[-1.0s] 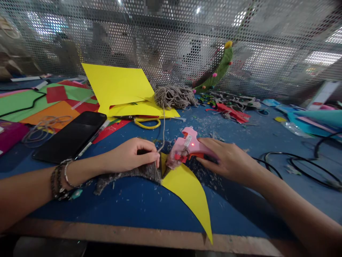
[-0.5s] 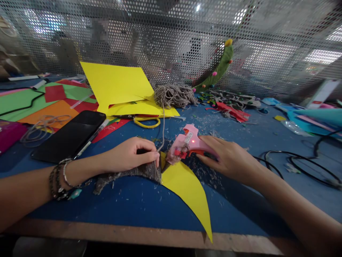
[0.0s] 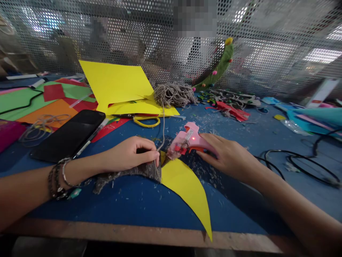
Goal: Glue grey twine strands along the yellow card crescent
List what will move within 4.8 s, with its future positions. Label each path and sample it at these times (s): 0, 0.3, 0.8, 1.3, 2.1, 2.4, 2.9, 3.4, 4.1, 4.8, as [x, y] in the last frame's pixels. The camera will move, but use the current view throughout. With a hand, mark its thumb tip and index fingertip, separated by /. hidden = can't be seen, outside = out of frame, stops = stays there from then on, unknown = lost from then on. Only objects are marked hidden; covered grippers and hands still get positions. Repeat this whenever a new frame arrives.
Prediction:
pink hot glue gun: [191, 141] [191, 139] [192, 136] [191, 136] [192, 136] [192, 136] [192, 138] [193, 133] [221, 125] [225, 129]
yellow card crescent partly wrapped in twine: [163, 170] [163, 169] [163, 169] [163, 169] [163, 169] [162, 169] [163, 169] [162, 169] [161, 169] [159, 184]
grey twine strand: [163, 138] [163, 138] [163, 138] [163, 137] [161, 137] [161, 137] [161, 137] [161, 137] [160, 134] [172, 133]
left hand: [160, 154]/[155, 168] [160, 153]/[155, 167] [160, 153]/[154, 168] [159, 154]/[155, 168] [160, 154]/[155, 168] [160, 154]/[155, 168] [160, 154]/[155, 168] [160, 155]/[155, 168] [161, 149]/[160, 160] [161, 160]/[157, 169]
right hand: [197, 151]/[197, 141] [197, 149]/[197, 140] [197, 147]/[196, 138] [196, 147]/[196, 137] [197, 146]/[196, 137] [197, 147]/[196, 136] [198, 150]/[197, 136] [198, 145]/[198, 134] [222, 130]/[228, 135] [165, 161]/[161, 161]

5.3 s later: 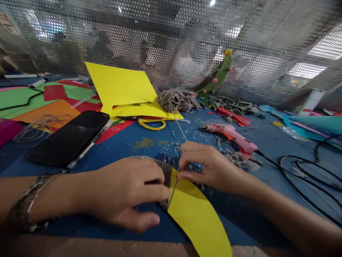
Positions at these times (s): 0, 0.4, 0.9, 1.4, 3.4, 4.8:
left hand: [164, 217]/[168, 201] [159, 237]/[169, 210] [152, 244]/[166, 213] [155, 234]/[166, 213] [147, 251]/[166, 207] [152, 230]/[168, 186]
right hand: [177, 173]/[184, 174] [175, 172]/[185, 170] [176, 166]/[180, 167] [172, 163]/[177, 165] [168, 158]/[178, 161] [169, 158]/[177, 161]

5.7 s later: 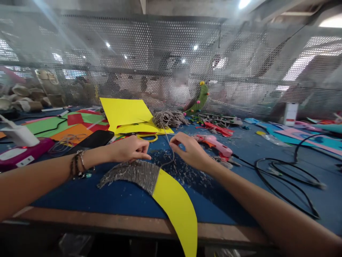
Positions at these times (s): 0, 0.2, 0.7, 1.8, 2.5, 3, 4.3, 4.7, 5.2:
pink hot glue gun: [213, 142] [213, 142] [213, 142] [213, 142] [214, 124] [201, 128] [185, 154] stops
yellow card crescent partly wrapped in twine: [157, 182] [157, 182] [157, 186] [163, 175] stops
grey twine strand: [173, 151] [173, 151] [163, 150] [163, 150] [158, 144] [154, 148] stops
left hand: [153, 156]/[140, 157] [152, 154]/[142, 158] [151, 176]/[148, 165] [157, 182]/[169, 167] [160, 166]/[157, 170] [154, 184]/[151, 186] [152, 178]/[152, 188] stops
right hand: [171, 144]/[172, 148] [172, 144]/[173, 148] [175, 140]/[174, 144] [210, 139]/[223, 141] [218, 131]/[221, 133] [197, 140]/[209, 139] [186, 162]/[185, 149] [187, 161]/[186, 149] [188, 158]/[187, 147]

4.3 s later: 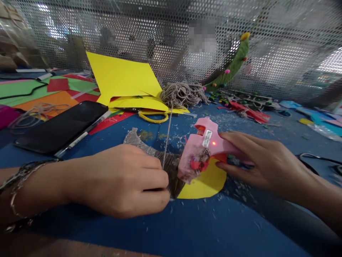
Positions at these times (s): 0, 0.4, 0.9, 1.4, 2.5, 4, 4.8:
pink hot glue gun: [209, 145] [211, 145] [212, 142] [213, 139] [215, 133] [217, 127] [219, 125]
right hand: [220, 162]/[216, 139] [220, 160]/[218, 139] [222, 156]/[219, 136] [224, 152]/[220, 133] [224, 148]/[224, 129] [223, 139]/[225, 125] [222, 139]/[225, 126]

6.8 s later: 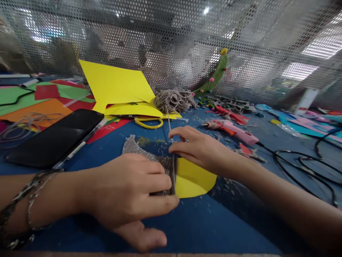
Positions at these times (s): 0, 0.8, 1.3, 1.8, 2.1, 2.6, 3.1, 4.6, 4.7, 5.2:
grey twine strand: [172, 140] [185, 136] [185, 137] [184, 137] [184, 134] [184, 133] [184, 134] [184, 134] [184, 132] [176, 134]
left hand: [172, 237]/[173, 203] [165, 230]/[173, 206] [170, 225]/[175, 205] [170, 227]/[176, 204] [166, 234]/[175, 204] [163, 239]/[174, 204] [178, 243]/[184, 197] [173, 247]/[170, 202] [172, 247]/[172, 202] [171, 244]/[174, 204]
right hand: [177, 148]/[170, 153] [186, 156]/[185, 159] [186, 157]/[188, 161] [182, 155]/[186, 159] [179, 153]/[183, 156] [177, 151]/[185, 155] [176, 152]/[185, 156] [176, 150]/[182, 153] [177, 148]/[181, 152] [174, 171]/[175, 158]

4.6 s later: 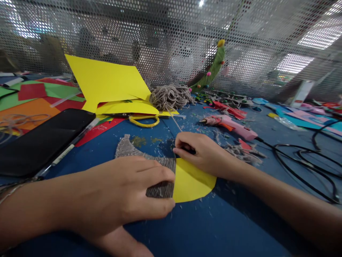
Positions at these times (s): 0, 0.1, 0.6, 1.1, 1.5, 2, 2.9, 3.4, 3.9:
yellow card crescent partly wrapped in twine: [175, 179] [174, 179] [174, 179] [174, 179] [175, 180] [177, 182] [178, 182] [177, 178] [180, 152]
grey twine strand: [181, 131] [180, 129] [173, 132] [173, 132] [175, 135] stops
left hand: outside/[167, 207] outside/[169, 207] outside/[171, 209] outside/[174, 207] outside/[174, 207] [158, 201]/[168, 193] [154, 186]/[154, 161] [144, 198]/[153, 152] [138, 140]/[139, 142]
right hand: [173, 148]/[180, 152] [174, 147]/[178, 150] [171, 172]/[172, 157] [170, 157]/[173, 157] [179, 139]/[178, 148] [186, 139]/[191, 145] [192, 139]/[198, 149] [199, 163]/[199, 158] [228, 156]/[224, 170]

